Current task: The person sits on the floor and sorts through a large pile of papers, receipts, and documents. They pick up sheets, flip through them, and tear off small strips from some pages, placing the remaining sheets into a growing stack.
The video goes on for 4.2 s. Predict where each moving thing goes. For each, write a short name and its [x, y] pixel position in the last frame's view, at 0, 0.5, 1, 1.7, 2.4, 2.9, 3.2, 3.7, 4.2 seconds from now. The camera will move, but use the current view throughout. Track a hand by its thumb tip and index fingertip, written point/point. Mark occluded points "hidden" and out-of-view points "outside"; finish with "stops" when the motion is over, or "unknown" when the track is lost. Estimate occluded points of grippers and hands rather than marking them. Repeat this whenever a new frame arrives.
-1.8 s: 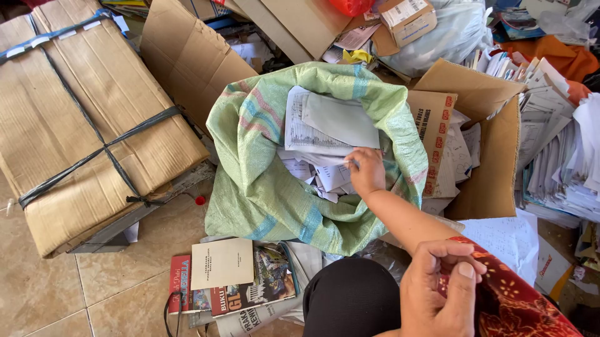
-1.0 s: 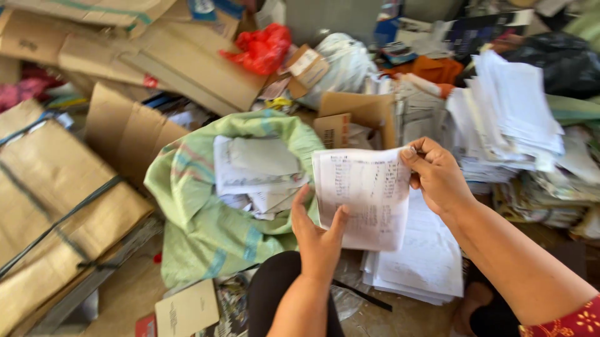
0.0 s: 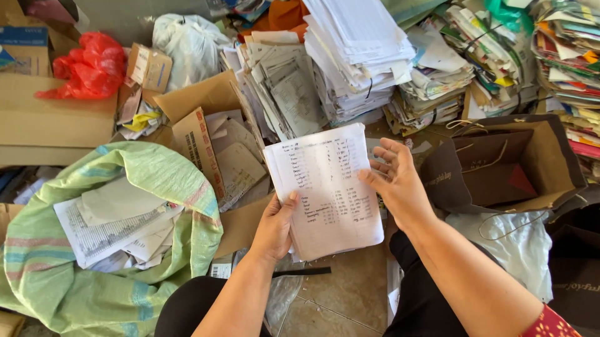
coverless handwritten notebook: [325, 192] [312, 182] [311, 181] stops
left hand: [293, 196]/[296, 188] [281, 185]/[290, 180] [271, 184]/[290, 179] [265, 184]/[285, 178] [262, 186]/[287, 180] stops
right hand: [358, 171]/[383, 143] [314, 200]/[337, 151] [313, 204]/[335, 157] [312, 206]/[329, 158] [316, 214]/[326, 168] stops

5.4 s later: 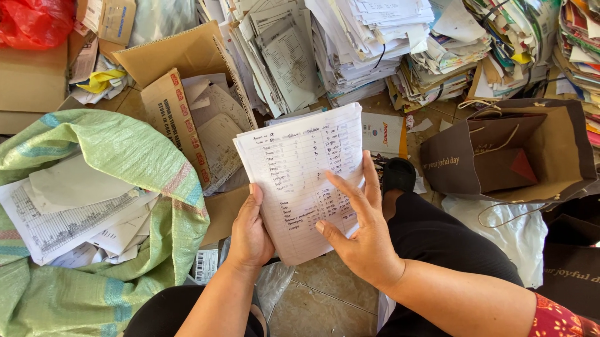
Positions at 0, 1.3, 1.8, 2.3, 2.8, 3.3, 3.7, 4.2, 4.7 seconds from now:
left hand: [251, 190]/[278, 180] [248, 189]/[276, 179] [246, 188]/[270, 175] [252, 185]/[277, 174] [276, 189]/[301, 181] stops
right hand: [319, 226]/[326, 178] [328, 226]/[344, 170] [329, 221]/[347, 166] [327, 213]/[340, 167] [298, 230]/[322, 171] [297, 233]/[324, 170] stops

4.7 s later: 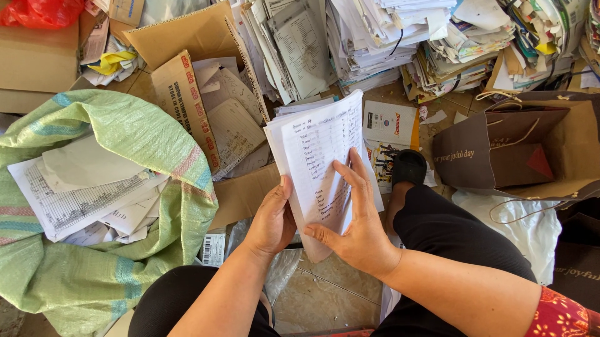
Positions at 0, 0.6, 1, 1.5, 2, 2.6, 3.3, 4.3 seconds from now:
coverless handwritten notebook: [321, 170] [321, 169] [320, 170] [320, 169] [317, 169] [309, 159] [323, 169] [340, 190]
left hand: [284, 180]/[313, 178] [283, 178]/[312, 178] [284, 179]/[311, 179] [283, 178]/[311, 176] [282, 179]/[310, 178] [272, 167]/[298, 171] [271, 176]/[292, 170] [286, 190]/[302, 203]
right hand: [306, 231]/[336, 164] [307, 230]/[336, 165] [306, 231]/[336, 166] [306, 232]/[336, 165] [302, 237]/[335, 163] [366, 152]/[355, 156] [401, 133]/[429, 79] [403, 140]/[393, 125]

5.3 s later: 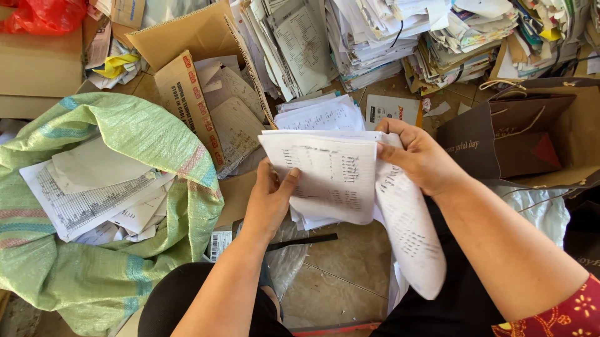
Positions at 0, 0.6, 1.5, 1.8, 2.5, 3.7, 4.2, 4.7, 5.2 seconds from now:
coverless handwritten notebook: [323, 175] [308, 172] [284, 175] [284, 173] [300, 185] [210, 163] [206, 169] [213, 160] [222, 152]
loose handwritten double sheet: [405, 220] [362, 191] [342, 193] [345, 188] [338, 210] [370, 181] [342, 179] [333, 172] [328, 169]
left hand: [296, 174]/[285, 159] [271, 166]/[269, 176] [248, 160]/[245, 165] [249, 161]/[247, 165] [268, 166]/[264, 166] [159, 163]/[161, 166] [156, 166]/[154, 170] [166, 160]/[167, 168] [172, 159]/[177, 160]
right hand: [375, 149]/[375, 148] [346, 162]/[358, 162] [337, 176]/[349, 173] [339, 167]/[349, 169] [336, 199]/[326, 152] [372, 150]/[367, 147] [370, 163]/[378, 144] [361, 154]/[362, 143] [349, 138]/[368, 123]

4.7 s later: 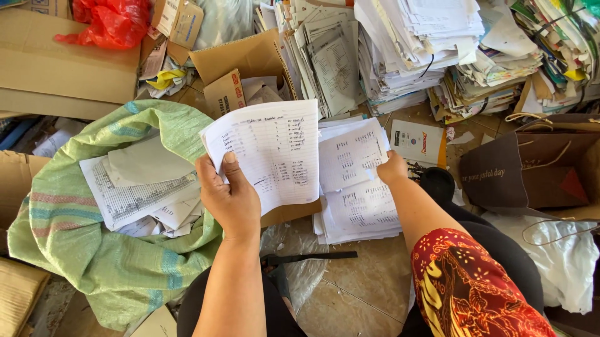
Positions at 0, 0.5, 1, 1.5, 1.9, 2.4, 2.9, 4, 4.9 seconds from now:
coverless handwritten notebook: [267, 155] [273, 150] [344, 179] [355, 181] [351, 179] [351, 179] [346, 163] [347, 205] [364, 192]
loose handwritten double sheet: [359, 180] [357, 176] [392, 216] stops
left hand: [229, 152]/[228, 158] [232, 152]/[235, 153] [340, 164]/[331, 163] [370, 176]/[348, 143] [348, 169]/[343, 150] [344, 168]/[341, 154] [297, 161]/[300, 151] [281, 164]/[280, 143] [354, 191]/[344, 187]
right hand: [385, 166]/[386, 156] [375, 150]/[393, 137] [334, 198]/[343, 150] [349, 195]/[353, 152] [347, 193]/[350, 148] [351, 186]/[350, 151] [389, 136]/[385, 143] [368, 174]/[355, 164] [348, 175]/[351, 174]

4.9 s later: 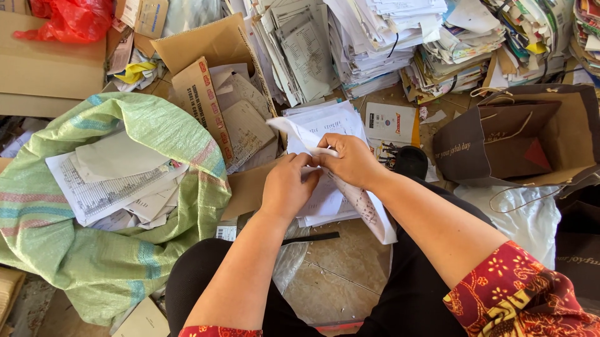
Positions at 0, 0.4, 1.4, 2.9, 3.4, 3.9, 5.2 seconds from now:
coverless handwritten notebook: [330, 173] [323, 168] [318, 162] [321, 171] [309, 179] [316, 195] [315, 162]
left hand: [321, 173]/[312, 170] [312, 178]/[309, 177] [312, 172]/[309, 169] [307, 169]/[306, 163] [293, 182]/[300, 179] [299, 178]/[304, 174] [285, 147]/[269, 149]
right hand: [313, 158]/[316, 157] [313, 178]/[320, 164] [315, 167]/[317, 160] [310, 166]/[316, 150] [317, 176]/[306, 161] [320, 179]/[320, 173] [409, 127]/[361, 98]

